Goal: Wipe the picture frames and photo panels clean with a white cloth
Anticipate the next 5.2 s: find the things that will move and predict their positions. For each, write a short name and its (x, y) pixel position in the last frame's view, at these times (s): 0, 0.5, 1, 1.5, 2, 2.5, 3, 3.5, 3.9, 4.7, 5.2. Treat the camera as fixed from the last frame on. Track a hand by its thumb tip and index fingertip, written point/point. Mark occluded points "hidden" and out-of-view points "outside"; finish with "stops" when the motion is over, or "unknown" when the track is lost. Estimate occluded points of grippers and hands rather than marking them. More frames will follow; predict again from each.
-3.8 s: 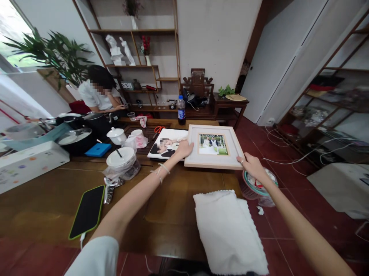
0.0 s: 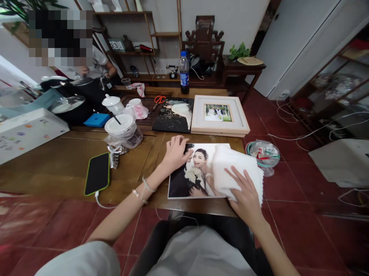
white cloth: (236, 172) (237, 169) (236, 172) (233, 161) (239, 149) (228, 154) (227, 159) (225, 169) (224, 152) (219, 151) (212, 190)
left hand: (193, 151)/(189, 142) (185, 171)/(188, 160) (183, 173)/(186, 162) (181, 172)/(186, 161) (181, 169)/(184, 156) (179, 168)/(184, 156) (181, 168)/(184, 157) (178, 168)/(184, 156) stops
right hand: (233, 194)/(229, 198) (234, 192)/(225, 189) (235, 193)/(225, 185) (235, 181)/(223, 174) (245, 174)/(235, 169) (222, 171)/(217, 163) (226, 184)/(214, 178) (228, 195)/(219, 189) (221, 171)/(212, 163) (219, 170)/(208, 162) (216, 224)/(202, 224)

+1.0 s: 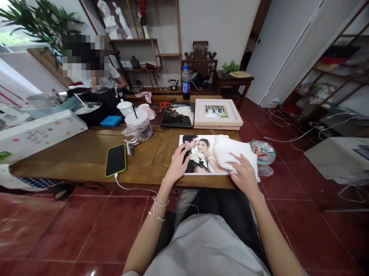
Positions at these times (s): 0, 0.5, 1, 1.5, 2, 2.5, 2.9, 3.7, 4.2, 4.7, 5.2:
white cloth: (235, 156) (231, 149) (236, 137) (226, 143) (226, 148) (225, 155) (223, 142) (219, 141) (215, 172) (220, 141) (214, 172)
left hand: (190, 155)/(192, 147) (188, 155)/(192, 146) (188, 153)/(190, 143) (187, 151)/(190, 143) (188, 151)/(190, 143) (185, 152)/(189, 143) stops
right hand: (234, 169)/(226, 163) (233, 161)/(224, 156) (241, 153)/(233, 149) (222, 154)/(218, 148) (226, 163)/(216, 160) (229, 171)/(221, 167) (222, 154)/(213, 148) (220, 153)/(210, 148) (221, 191)/(209, 193) (217, 152)/(207, 146) (214, 189)/(201, 190)

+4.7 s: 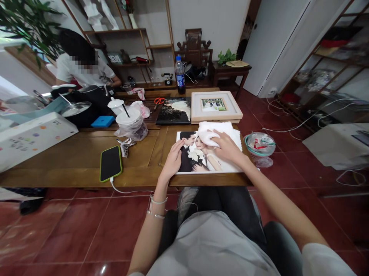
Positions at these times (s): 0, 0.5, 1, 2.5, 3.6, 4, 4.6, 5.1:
white cloth: (219, 136) (214, 168) (222, 145) (216, 134) (225, 170) (221, 134) (228, 167) (218, 142)
right hand: (217, 148)/(206, 142) (215, 188)/(202, 189) (209, 156)/(203, 149) (215, 143)/(207, 140) (238, 191)/(220, 190) (222, 146)/(214, 139) (241, 191)/(222, 189) (225, 152)/(215, 149)

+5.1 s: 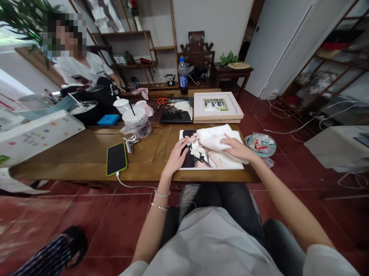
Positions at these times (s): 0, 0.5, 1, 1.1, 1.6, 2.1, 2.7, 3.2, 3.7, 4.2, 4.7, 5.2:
white cloth: (219, 140) (221, 148) (216, 145) (216, 138) (216, 146) (221, 150) (207, 145) (222, 151) (204, 159) (228, 148) (207, 134) (219, 160)
right hand: (226, 150)/(216, 147) (229, 167)/(213, 163) (226, 158)/(213, 156) (218, 151)/(207, 147) (219, 163)/(203, 161) (238, 164)/(225, 164) (210, 161)/(196, 160) (240, 166)/(223, 166) (200, 176)/(191, 179) (239, 163)/(225, 159) (207, 145)/(195, 144) (234, 178)/(216, 180)

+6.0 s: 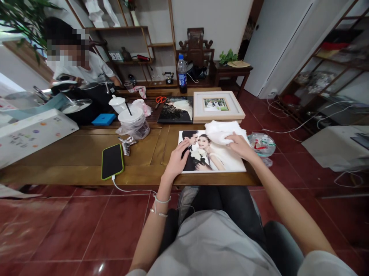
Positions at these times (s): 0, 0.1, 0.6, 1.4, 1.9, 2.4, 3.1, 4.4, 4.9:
white cloth: (225, 133) (230, 134) (217, 163) (225, 132) (232, 170) (222, 131) (225, 164) (221, 147) (223, 146)
right hand: (229, 145)/(219, 143) (234, 146)/(225, 144) (227, 184)/(208, 185) (228, 143)/(218, 140) (249, 193)/(231, 195) (225, 141)/(215, 139) (241, 186)/(225, 187) (230, 163)/(215, 161) (231, 162)/(216, 159)

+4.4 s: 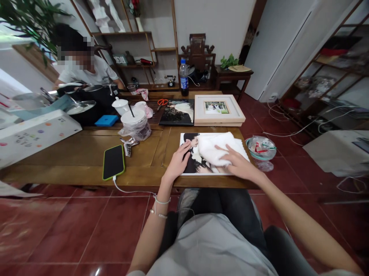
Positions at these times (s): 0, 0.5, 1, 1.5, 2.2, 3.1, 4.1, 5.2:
white cloth: (221, 150) (224, 148) (220, 154) (219, 136) (219, 163) (222, 176) (226, 178) (221, 169)
right hand: (230, 166)/(215, 164) (231, 165)/(216, 162) (233, 171)/(217, 170) (222, 147)/(209, 144) (236, 183)/(219, 183) (238, 199)/(221, 201) (238, 200)/(218, 203) (235, 188)/(214, 187)

